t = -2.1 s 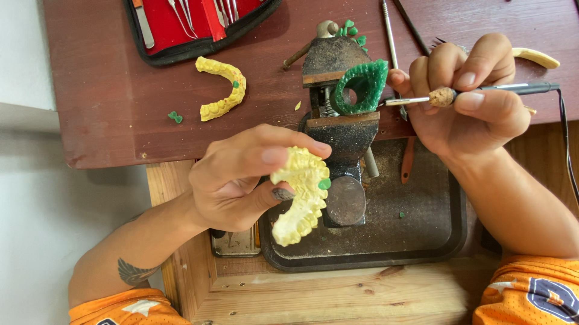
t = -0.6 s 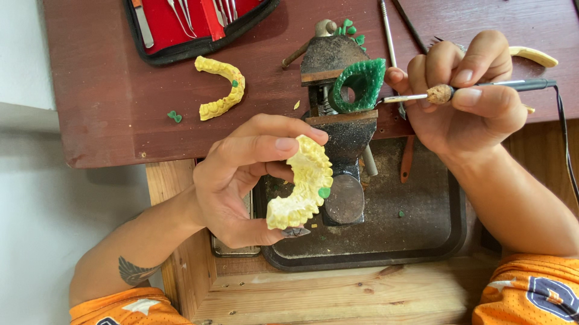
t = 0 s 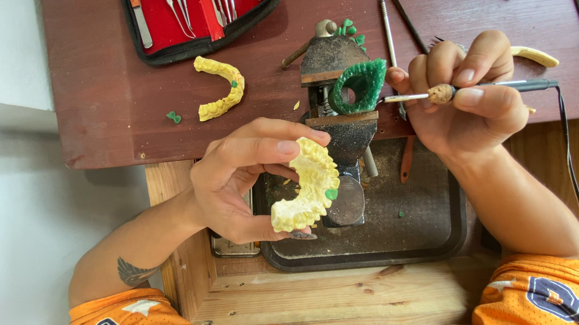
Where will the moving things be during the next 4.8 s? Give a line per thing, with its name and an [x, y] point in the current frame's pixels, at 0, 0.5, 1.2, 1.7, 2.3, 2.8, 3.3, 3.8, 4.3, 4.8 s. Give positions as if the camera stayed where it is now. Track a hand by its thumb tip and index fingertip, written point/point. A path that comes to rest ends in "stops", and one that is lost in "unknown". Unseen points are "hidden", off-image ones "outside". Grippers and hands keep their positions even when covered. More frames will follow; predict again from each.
electric wax pen with cork collar: [441, 94] [442, 93] [441, 93] [440, 93] [441, 94] [441, 94] [442, 94] [442, 95] [446, 96] [415, 195]
left hand: [306, 228]/[290, 148] [290, 229]/[288, 139] [311, 232]/[294, 140] [292, 233]/[297, 143] [289, 234]/[289, 136] [289, 234]/[295, 141] [289, 235]/[295, 141] [289, 234]/[295, 143] [289, 235]/[294, 142] [296, 226]/[293, 158]
right hand: [463, 98]/[468, 84] [462, 98]/[469, 83] [462, 96]/[468, 84] [461, 98]/[468, 83] [461, 99]/[468, 83] [464, 97]/[468, 85] [463, 97]/[469, 84] [462, 100]/[469, 85] [468, 101]/[473, 86] [441, 198]/[454, 187]

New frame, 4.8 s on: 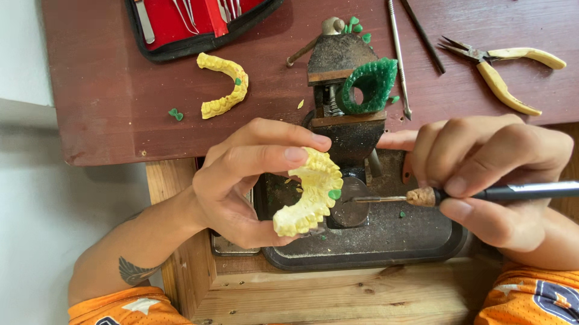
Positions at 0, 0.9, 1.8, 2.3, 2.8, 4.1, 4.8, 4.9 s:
electric wax pen with cork collar: [422, 197] [412, 197] [415, 189] [412, 192] [412, 190] [414, 187] stops
left hand: [301, 228]/[299, 158] [321, 231]/[289, 163] [318, 228]/[291, 159] [308, 229]/[291, 159] stops
right hand: [449, 201]/[463, 190] [441, 205]/[453, 194] [442, 194]/[455, 182] [439, 196]/[454, 187] [440, 194]/[452, 185] [445, 191]/[453, 182] [444, 189]/[455, 181] [441, 190]/[458, 180]

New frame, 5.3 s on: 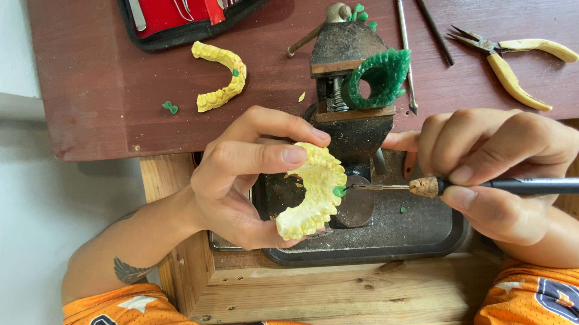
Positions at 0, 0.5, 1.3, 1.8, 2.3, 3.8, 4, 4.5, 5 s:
wide yellow dental cast: [320, 190] [320, 190] [320, 189] [320, 189] [319, 190] [321, 189] [321, 189] [323, 194] [330, 184]
electric wax pen with cork collar: [424, 187] [431, 186] [423, 182] [422, 183] [423, 182] [423, 181] [431, 178] [490, 71] [472, 83]
left hand: [311, 232]/[293, 161] [296, 233]/[309, 144] [299, 232]/[309, 144] [300, 235]/[307, 148] [299, 229]/[305, 149] [294, 231]/[303, 153] [298, 228]/[303, 151] [318, 247]/[304, 141] [303, 219]/[311, 185]
right hand: [457, 191]/[467, 183] [468, 188]/[478, 172] [456, 180]/[468, 171] [455, 180]/[463, 174] [454, 183]/[468, 168] [451, 184]/[464, 169] [466, 175]/[474, 163] [515, 80]/[513, 61] [492, 92]/[502, 75]

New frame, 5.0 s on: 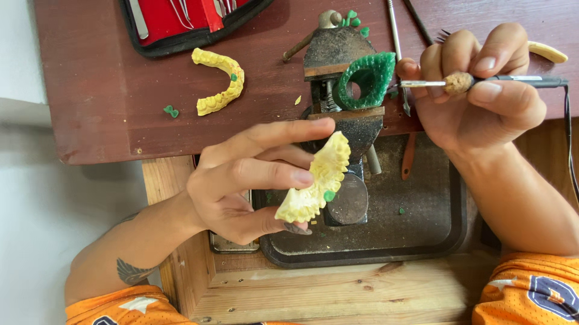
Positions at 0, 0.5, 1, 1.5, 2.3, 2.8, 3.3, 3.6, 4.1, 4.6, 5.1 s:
left hand: [297, 214]/[304, 181] [305, 221]/[310, 173] [300, 211]/[310, 170] [304, 213]/[311, 170] [305, 218]/[313, 171] [312, 219]/[312, 174] [311, 222]/[314, 174] [312, 221]/[315, 176] [313, 222]/[314, 178] stops

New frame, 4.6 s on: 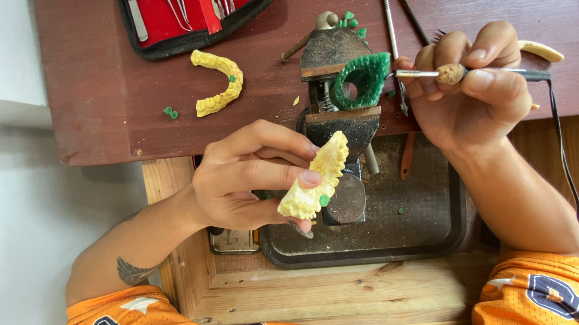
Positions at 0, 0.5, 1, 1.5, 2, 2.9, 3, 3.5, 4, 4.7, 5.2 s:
wide yellow dental cast: [323, 178] [322, 178] [323, 178] [324, 180] [316, 192] [313, 187] [312, 186] [310, 195] [313, 196] stops
electric wax pen with cork collar: [450, 74] [449, 75] [450, 74] [449, 75] [450, 75] [449, 74] [449, 75] [447, 172] [413, 206] [412, 200] [410, 199]
left hand: [315, 220]/[313, 177] [315, 222]/[313, 178] [315, 222]/[313, 176] [314, 213]/[314, 182] [283, 233]/[307, 189] [306, 239]/[269, 122] [309, 234]/[284, 125] [309, 248]/[291, 152] [312, 237]/[291, 157] [320, 243]/[289, 155] [319, 248]/[292, 149]
right hand: [472, 81]/[476, 67] [470, 84]/[476, 69] [472, 83]/[474, 67] [470, 84]/[475, 67] [470, 84]/[474, 70] [472, 84]/[474, 68] [471, 83]/[474, 68] [475, 181]/[490, 161] [445, 212]/[453, 203] [442, 207]/[446, 203] [439, 205]/[442, 198]

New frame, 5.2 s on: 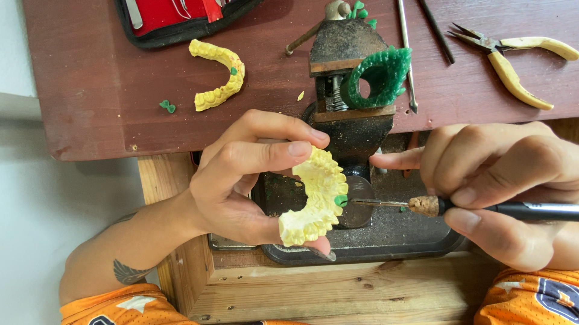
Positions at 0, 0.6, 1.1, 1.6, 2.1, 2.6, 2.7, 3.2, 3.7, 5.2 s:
right hand: [456, 214]/[461, 207] [454, 209]/[453, 216] [451, 205]/[447, 220] [456, 208]/[463, 202] [460, 207]/[461, 197] [462, 205]/[466, 196] [462, 205]/[463, 198] [460, 201]/[461, 198] stops

